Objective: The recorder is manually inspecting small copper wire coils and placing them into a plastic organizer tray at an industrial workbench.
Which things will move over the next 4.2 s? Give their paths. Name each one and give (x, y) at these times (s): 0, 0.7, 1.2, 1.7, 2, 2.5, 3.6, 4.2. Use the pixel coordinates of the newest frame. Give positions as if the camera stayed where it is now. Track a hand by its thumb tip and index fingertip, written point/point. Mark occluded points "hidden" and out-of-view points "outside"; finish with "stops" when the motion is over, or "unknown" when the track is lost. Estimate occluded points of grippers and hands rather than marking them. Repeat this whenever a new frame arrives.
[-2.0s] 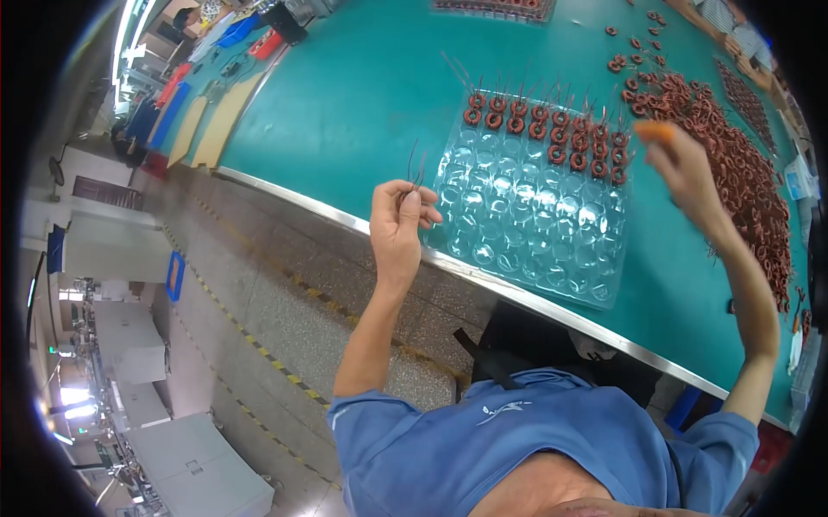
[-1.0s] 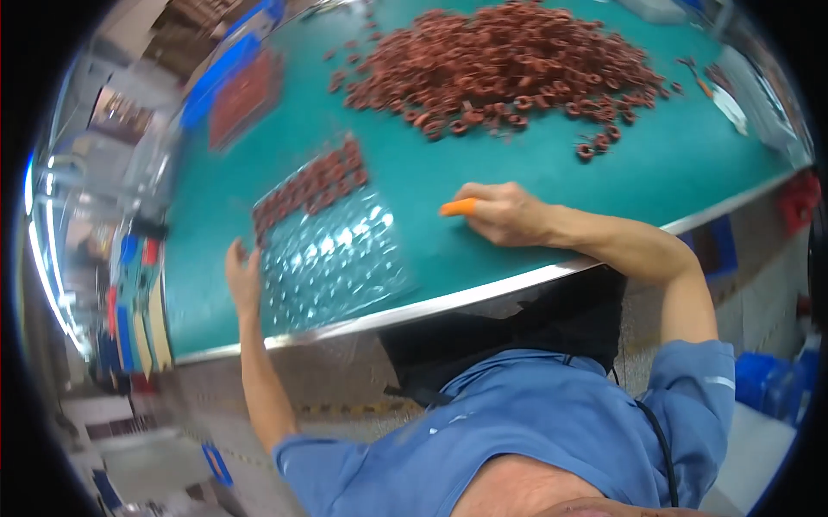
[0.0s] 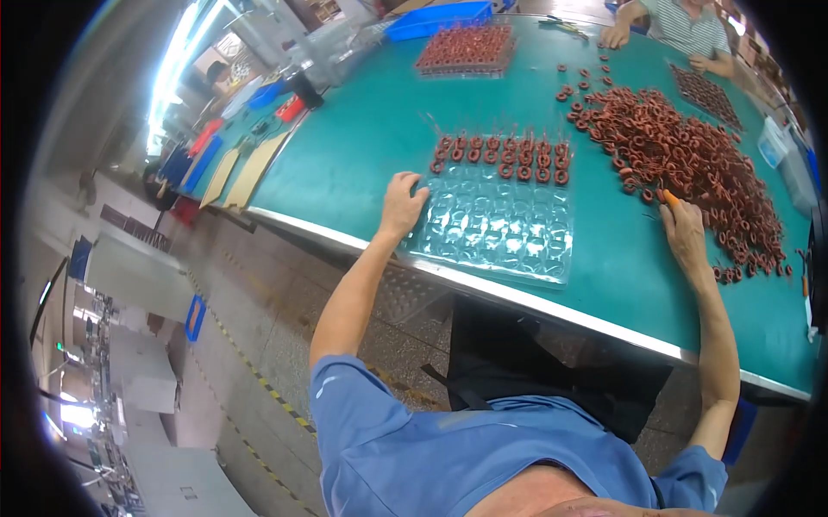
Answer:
copper wire coil: hidden (681, 223) (621, 215) (612, 241) (586, 255) (611, 293) (596, 304) (596, 316)
left hand: (424, 190)/(417, 177) (421, 190)/(414, 178) (592, 260)/(599, 222) (614, 249)/(608, 228) (589, 260)/(593, 249) (615, 280)/(622, 285) (599, 302)/(608, 301) (598, 327)/(609, 308)
right hand: (664, 208)/(668, 192) (687, 194)/(680, 195) (628, 201)/(611, 190) (627, 246)/(622, 221) (635, 246)/(626, 229) (629, 289)/(634, 283) (642, 289)/(626, 283) (619, 315)/(620, 301)

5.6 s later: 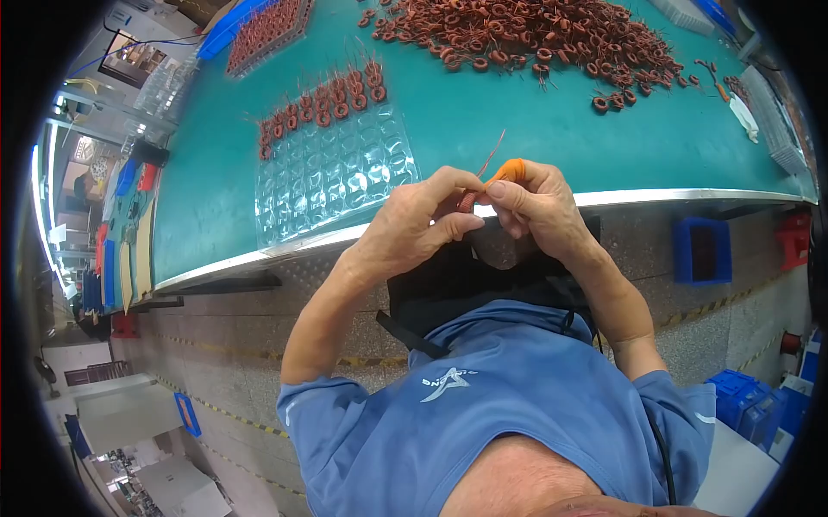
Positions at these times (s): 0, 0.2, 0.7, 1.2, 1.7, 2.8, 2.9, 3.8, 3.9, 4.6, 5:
copper wire coil: (468, 202) (471, 200) (459, 197) (451, 197) (310, 185) hidden hidden hidden hidden hidden hidden
copper wire coil: (600, 103) (600, 103) (600, 103) (600, 103) (604, 102) hidden hidden hidden (520, 221) (512, 233) (498, 190)
left hand: (477, 221)/(474, 186) (488, 222)/(477, 193) (455, 208)/(465, 182) (460, 198)/(463, 180) (308, 171)/(313, 165) (449, 166)/(465, 163) (450, 175)/(468, 165) (479, 203)/(488, 207) (487, 213)/(486, 204) (496, 235)/(495, 209) (496, 200)/(497, 173)
right hand: (494, 183)/(488, 196) (492, 193)/(494, 195) (493, 175)/(487, 188) (497, 167)/(470, 160) (602, 108)/(605, 86) (509, 176)/(501, 147) (485, 204)/(479, 171) (504, 212)/(512, 204) (515, 208)/(511, 199) (516, 211)/(505, 203) (530, 187)/(523, 183)

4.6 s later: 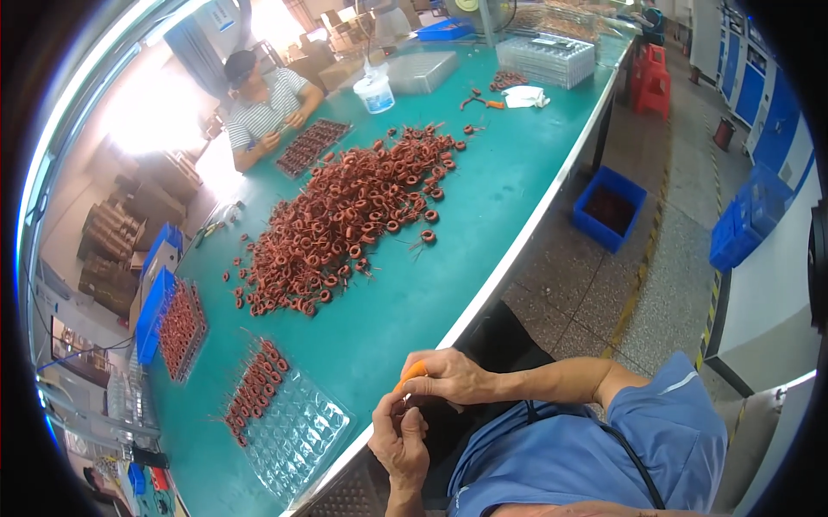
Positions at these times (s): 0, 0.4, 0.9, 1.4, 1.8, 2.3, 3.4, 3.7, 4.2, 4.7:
copper wire coil: (402, 407) (369, 394) (359, 403) (363, 402) (384, 411) (381, 410) (380, 407) (391, 421) (375, 411) (234, 433)
left hand: (409, 407)/(396, 392) (387, 390)/(374, 374) (372, 388)/(367, 385) (385, 395)/(375, 380) (384, 402)/(402, 397) (391, 406)/(395, 393) (390, 403)/(374, 393) (409, 422)/(390, 405) (373, 413)/(377, 399) (234, 431)/(234, 430)
right hand: (403, 387)/(397, 385) (395, 368)/(391, 368) (386, 369)/(381, 360) (398, 372)/(398, 375) (396, 374)/(394, 377) (399, 385)/(399, 383) (393, 383)/(397, 394) (393, 393)/(401, 401) (383, 392)/(391, 396) (399, 331)/(394, 326)

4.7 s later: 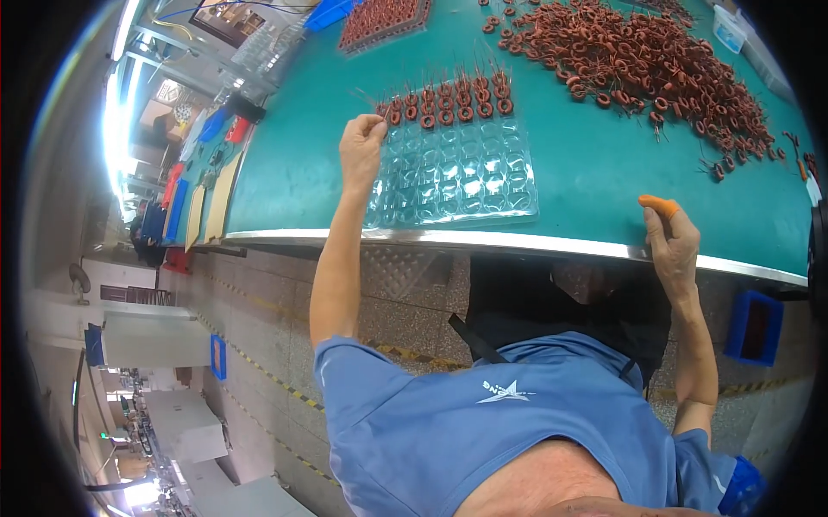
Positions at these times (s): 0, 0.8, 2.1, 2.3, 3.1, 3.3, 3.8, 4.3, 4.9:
copper wire coil: (383, 124) (411, 122) stops
copper wire coil: (717, 172) (720, 174) (604, 236) (600, 235) (580, 231) (583, 241) (586, 263) (575, 264) (574, 278)
left hand: (383, 123)/(383, 121) (409, 125)/(408, 118) (605, 218)/(619, 219) (591, 208)/(604, 206) (590, 237)/(592, 214) (589, 246)/(591, 224) (601, 273)/(606, 254) (590, 267)/(589, 240) (573, 296)/(577, 267)
right hand: (647, 209)/(645, 199) (715, 173)/(721, 154) (627, 218)/(624, 213) (626, 197)/(610, 202) (613, 226)/(608, 223) (623, 231)/(619, 233) (616, 241)/(608, 247) (609, 260)/(600, 259) (597, 258)/(585, 268)

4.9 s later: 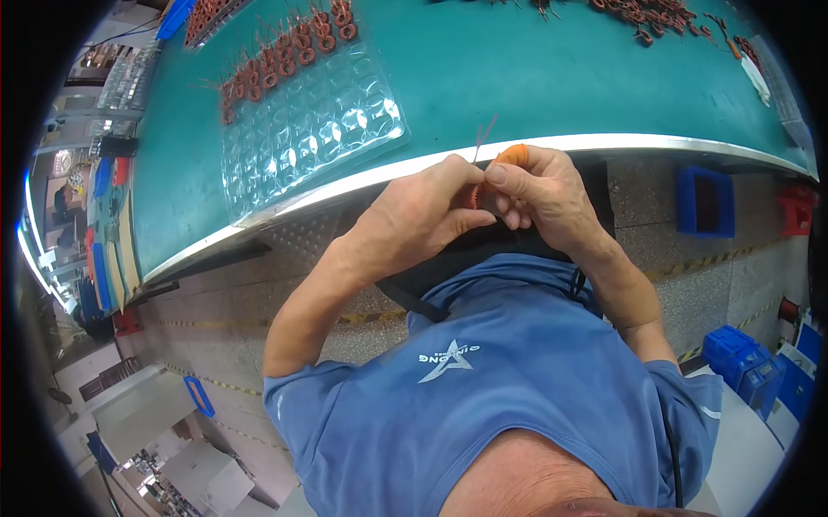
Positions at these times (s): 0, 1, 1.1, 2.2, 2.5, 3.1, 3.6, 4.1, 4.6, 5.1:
copper wire coil: (472, 196) (457, 174) (456, 174) (231, 110) (241, 99) (241, 89) hidden hidden hidden hidden
copper wire coil: hidden hidden hidden hidden hidden hidden (574, 48) (529, 95) (531, 101) (535, 98)
left hand: (483, 218)/(476, 181) (466, 175)/(458, 140) (468, 177)/(460, 142) (227, 105)/(226, 103) (241, 99)/(238, 94) (352, 168)/(354, 117) (362, 149)/(344, 110) (543, 105)/(539, 84) (540, 105)/(543, 90) (549, 103)/(547, 89)
right hand: (497, 164)/(488, 180) (480, 159)/(461, 124) (479, 161)/(460, 127) (535, 88)/(527, 66) (536, 92)/(527, 70) (554, 26)/(552, 6) (581, 45)/(572, 35) (559, 86)/(548, 58) (565, 110)/(579, 105) (571, 113)/(585, 105)

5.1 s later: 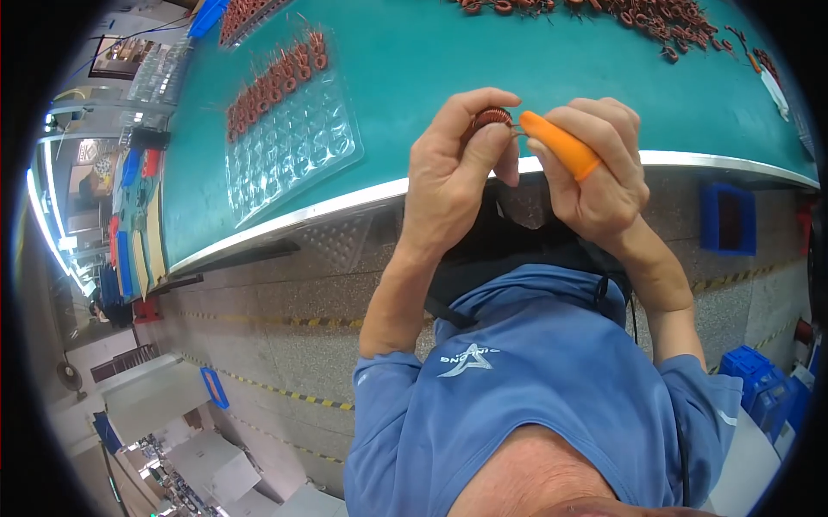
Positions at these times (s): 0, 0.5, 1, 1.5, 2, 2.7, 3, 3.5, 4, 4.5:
copper wire coil: (492, 120) (492, 131) (485, 135) (473, 136) (479, 140) (476, 132) (507, 159) (502, 144) hidden hidden
left hand: (506, 125)/(510, 107) (505, 135)/(509, 110) (499, 131)/(499, 109) (496, 143)/(486, 107) (502, 149)/(497, 115) (492, 140)/(492, 116) (499, 143)/(511, 150) (511, 140)/(517, 127) (545, 145)/(535, 127) (517, 172)/(498, 143)
right hand: (536, 134)/(551, 124) (543, 119)/(543, 110) (533, 128)/(535, 117) (537, 139)/(535, 105) (531, 132)/(525, 121) (537, 127)/(526, 142) (533, 142)/(527, 141) (547, 122)/(540, 115) (557, 116)/(547, 132) (523, 130)/(528, 145)

